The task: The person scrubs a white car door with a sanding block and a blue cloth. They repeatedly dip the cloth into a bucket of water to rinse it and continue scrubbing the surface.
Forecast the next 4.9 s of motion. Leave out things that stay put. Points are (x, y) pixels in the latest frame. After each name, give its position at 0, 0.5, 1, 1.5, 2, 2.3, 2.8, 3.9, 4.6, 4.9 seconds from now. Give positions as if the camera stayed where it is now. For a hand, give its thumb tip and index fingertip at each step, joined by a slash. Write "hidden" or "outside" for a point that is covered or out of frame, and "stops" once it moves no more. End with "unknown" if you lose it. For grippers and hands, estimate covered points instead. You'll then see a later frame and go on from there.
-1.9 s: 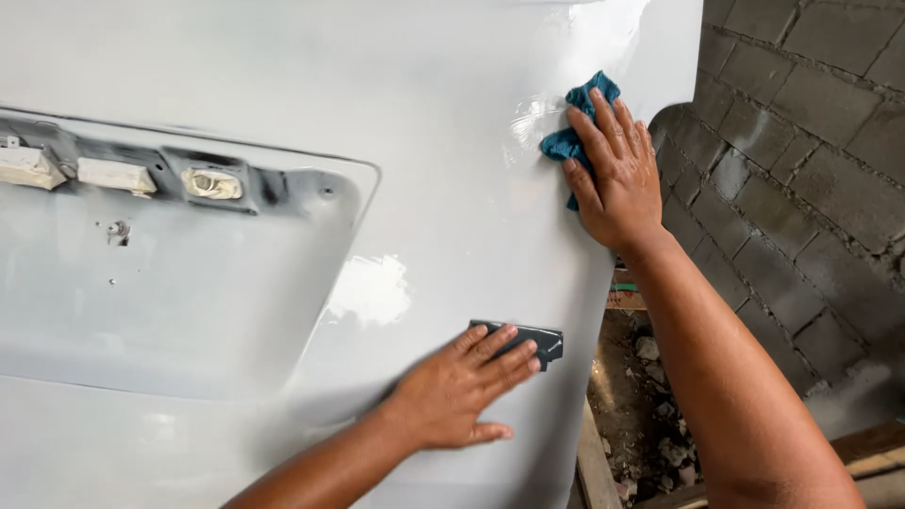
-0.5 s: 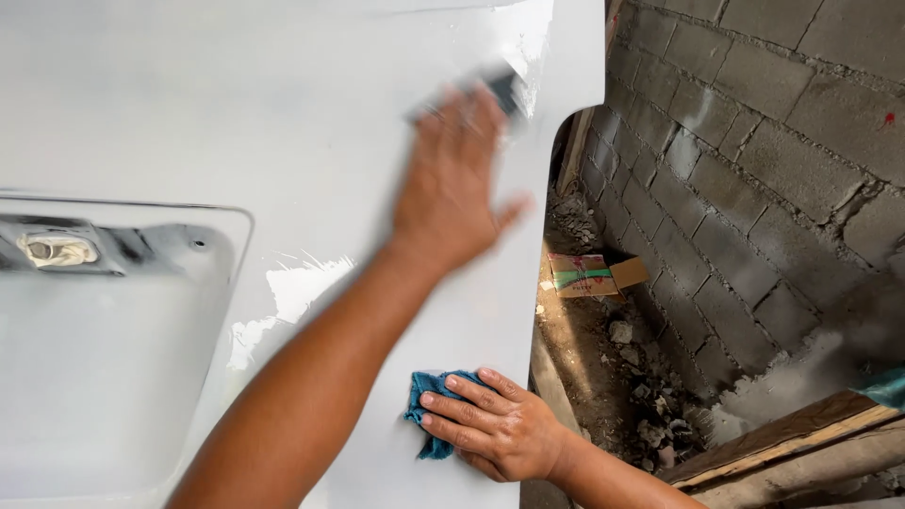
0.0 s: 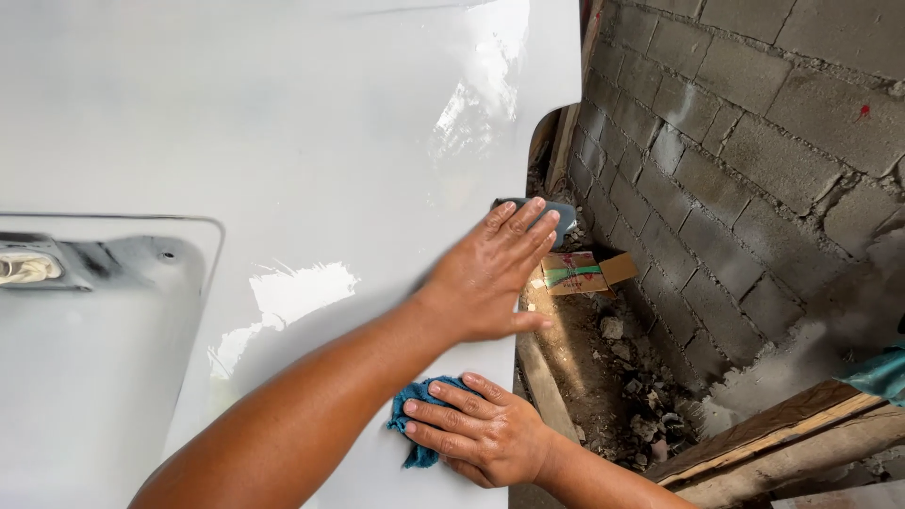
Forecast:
dark gray sandpaper: (537, 219) (521, 290) (435, 152) (394, 55) (268, 87) (254, 268) (296, 355) (175, 235) (31, 245) (133, 232)
blue cloth: (427, 417) (422, 432) (434, 412) (432, 410) (425, 408) (448, 195) (346, 125) (292, 116) (257, 115) (255, 113)
left hand: (553, 293)/(546, 195) (502, 385)/(525, 288) (479, 256)/(448, 162) (482, 150)/(427, 65) (368, 184)/(281, 99) (321, 382)/(279, 282) (304, 453)/(289, 350) (191, 271)/(202, 232) (57, 257)/(67, 225) (149, 264)/(164, 227)
right hand: (449, 448)/(412, 424) (456, 448)/(419, 429) (454, 445)/(417, 421) (452, 443)/(415, 417) (444, 445)/(406, 417) (450, 247)/(449, 183) (358, 165)/(339, 115) (289, 150)/(288, 96) (253, 154)/(249, 103) (252, 155)/(249, 106)

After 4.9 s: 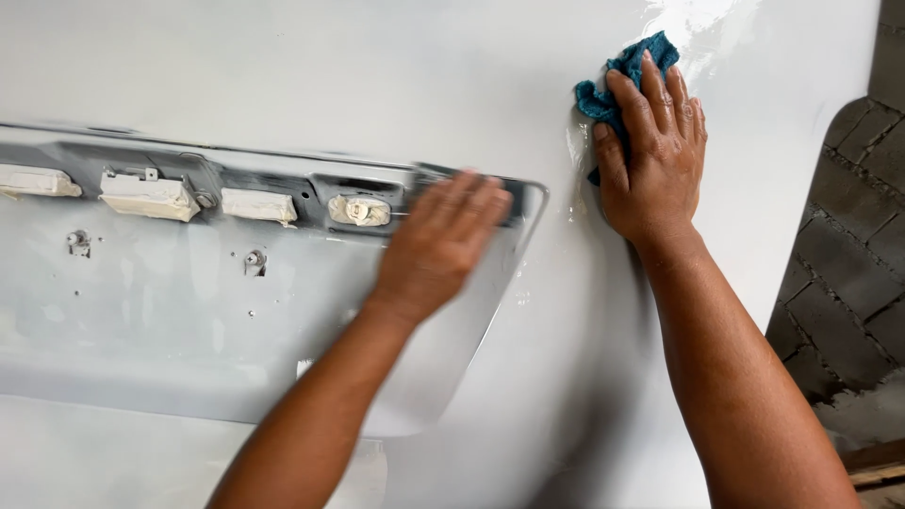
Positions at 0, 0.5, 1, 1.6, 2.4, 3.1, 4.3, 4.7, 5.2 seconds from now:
dark gray sandpaper: (468, 194) (490, 191) (489, 189) (516, 193) (535, 220) (466, 371) (426, 400) (450, 290) (456, 256)
blue cloth: (622, 88) (631, 85) (634, 85) (637, 86) (637, 91) (606, 118) (553, 158) (550, 165) (551, 173)
left hand: (475, 226)/(501, 193) (493, 224)/(516, 190) (489, 218)/(513, 187) (520, 213)/(540, 191) (524, 264)/(544, 211) (462, 405)/(467, 361) (423, 431)/(451, 399) (460, 327)/(473, 284) (493, 325)/(474, 247)
right hand: (603, 129)/(611, 79) (607, 129)/(616, 77) (608, 130)/(619, 75) (610, 128)/(621, 74) (613, 131)/(621, 77) (572, 169)/(581, 112) (530, 204)/(534, 151) (530, 207)/(536, 156) (527, 215)/(539, 160)

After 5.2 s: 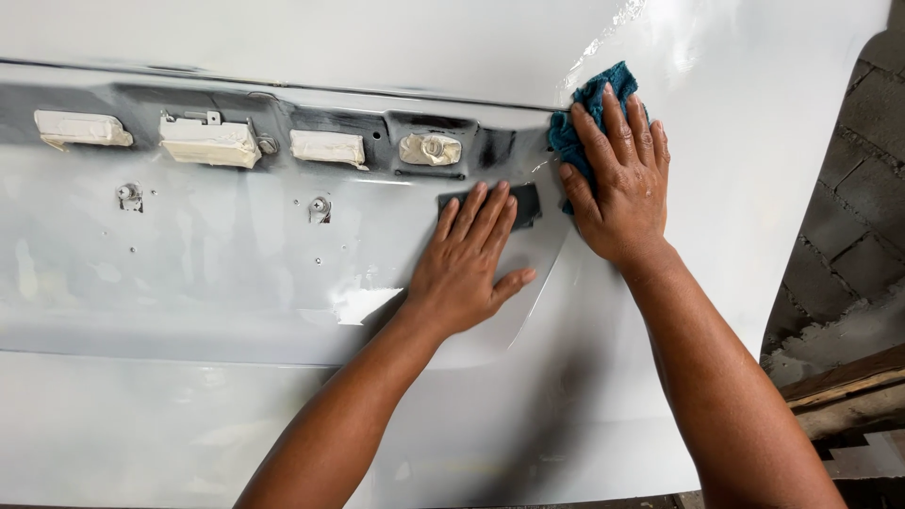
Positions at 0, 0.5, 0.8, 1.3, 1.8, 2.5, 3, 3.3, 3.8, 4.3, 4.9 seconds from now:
dark gray sandpaper: (492, 208) (394, 221) (362, 196) (342, 225) (293, 247) (324, 335) (334, 352) (433, 310) (499, 279) (599, 197) (601, 201)
blue cloth: (590, 120) (584, 127) (583, 128) (577, 134) (400, 252) (455, 334) (453, 346) (479, 322) (529, 289) (621, 212) (628, 214)
left hand: (532, 271)/(508, 198) (464, 280)/(409, 214) (449, 249)/(396, 187) (425, 271)/(360, 216) (349, 290)/(297, 240) (354, 378)/(339, 325) (374, 382)/(364, 345) (444, 335)/(438, 309) (537, 328)/(521, 277) (629, 250)/(622, 188) (629, 254)/(624, 194)
right hand: (565, 162)/(576, 108) (558, 175)/(567, 122) (558, 178)/(566, 125) (541, 182)/(559, 121) (370, 333)/(384, 264) (465, 353)/(451, 316) (463, 360)/(446, 333) (473, 339)/(486, 310) (559, 358)/(570, 304) (657, 244)/(700, 157) (658, 248)/(668, 182)

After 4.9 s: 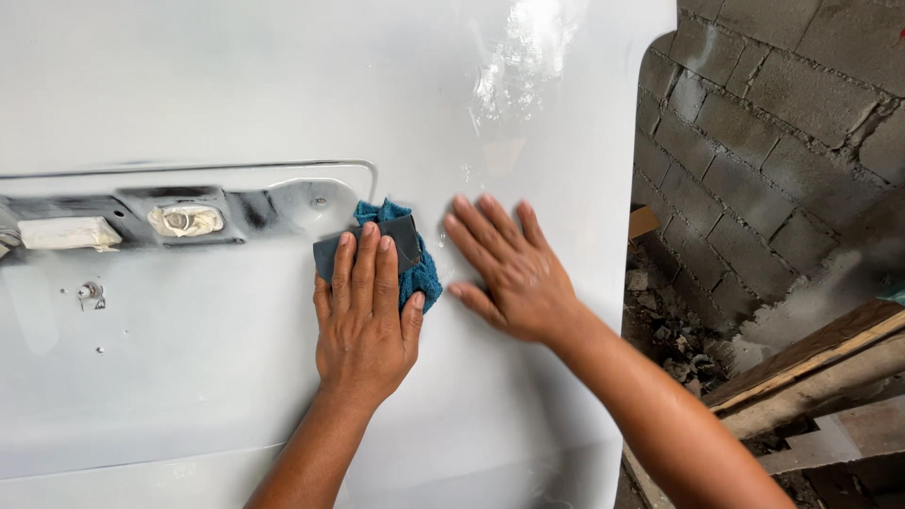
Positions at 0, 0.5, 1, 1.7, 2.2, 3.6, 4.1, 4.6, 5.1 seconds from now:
dark gray sandpaper: (366, 249) (376, 247) (392, 208) (381, 158) (387, 160) (382, 160) (376, 177) (422, 161) outside
blue cloth: (402, 257) (410, 256) (418, 221) (416, 176) (421, 174) (413, 175) (403, 172) (430, 192) (444, 104)
left hand: (418, 298)/(386, 239) (424, 297)/(394, 239) (434, 261)/(415, 195) (431, 216)/(407, 146) (439, 219)/(414, 149) (431, 218)/(407, 149) (428, 227)/(405, 157) (438, 222)/(403, 142) (457, 149)/(452, 67)
right hand: (451, 286)/(450, 217) (520, 60)/outside (453, 206)/(449, 144) (500, 28)/outside (483, 19)/outside outside (416, 211)/(398, 129) (452, 176)/(410, 126) outside

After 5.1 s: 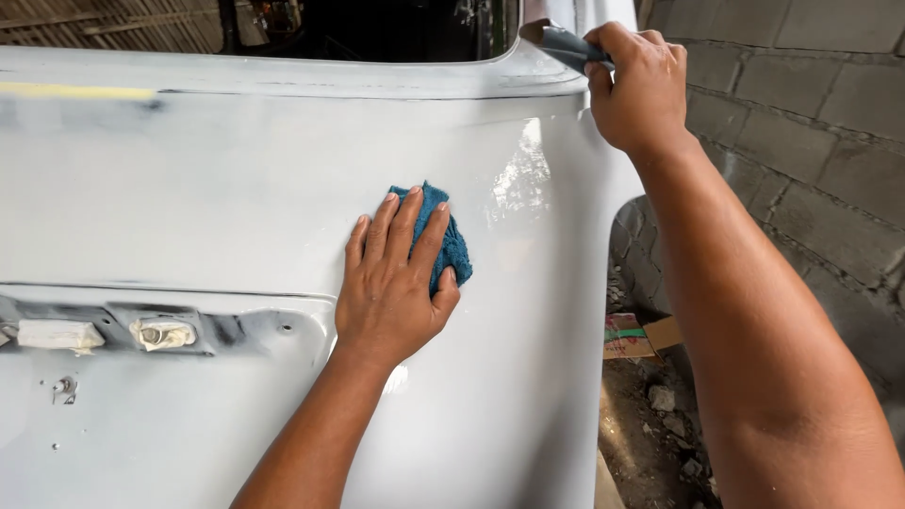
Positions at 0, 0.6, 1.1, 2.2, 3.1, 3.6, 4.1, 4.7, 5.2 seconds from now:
dark gray sandpaper: (568, 47) (542, 104) (576, 110) (634, 68) (678, 47) (586, 103) (516, 93) (505, 93) (384, 79)
blue cloth: (433, 235) (462, 195) (425, 165) (462, 104) (652, 109) (457, 119) (428, 112) (373, 108) (349, 116)
left hand: (444, 273)/(441, 206) (477, 230)/(469, 165) (451, 196)/(433, 135) (468, 117)/(444, 101) (638, 112)/(634, 107) (456, 135)/(453, 117) (422, 122)/(417, 103) (372, 124)/(366, 99) (350, 132)/(343, 117)
right hand: (598, 65)/(591, 48) (568, 104)/(556, 89) (597, 112)/(579, 99) (646, 86)/(634, 79) (692, 65)/(683, 51) (613, 99)/(592, 90) (539, 95)/(529, 89) (532, 94)/(517, 86) (430, 79)/(412, 70)

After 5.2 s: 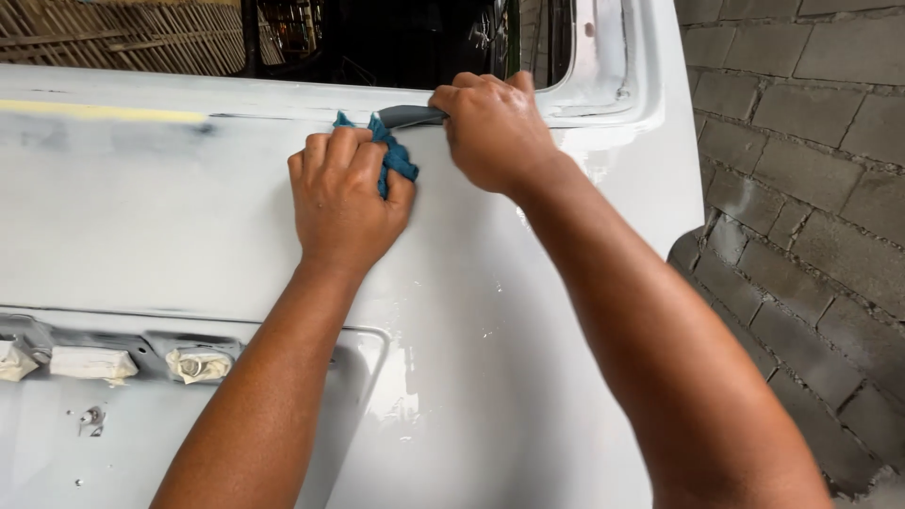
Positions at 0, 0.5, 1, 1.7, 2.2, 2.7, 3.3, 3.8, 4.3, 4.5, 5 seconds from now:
dark gray sandpaper: (414, 116) (370, 127) (432, 125) (447, 124) (370, 131) (600, 118) (571, 190) (610, 236) (593, 222) (578, 205) (515, 185)
blue cloth: (382, 153) (344, 184) (318, 186) (310, 185) (316, 191) (323, 190) (468, 181) (628, 150) (520, 153) (338, 160) (317, 163)
left hand: (382, 169)/(375, 154) (356, 207)/(345, 182) (326, 215)/(319, 189) (318, 217)/(313, 190) (320, 217)/(314, 191) (326, 214)/(323, 190) (492, 214)/(470, 159) (618, 151)/(611, 148) (515, 158)/(514, 128) (351, 159)/(336, 127) (331, 171)/(305, 131)
right hand: (460, 116)/(442, 107) (404, 128)/(388, 117) (460, 129)/(449, 121) (467, 134)/(455, 118) (406, 133)/(389, 124) (615, 122)/(608, 113) (592, 215)/(591, 182) (616, 259)/(615, 219) (608, 251)/(616, 209) (597, 213)/(602, 188) (526, 192)/(526, 179)

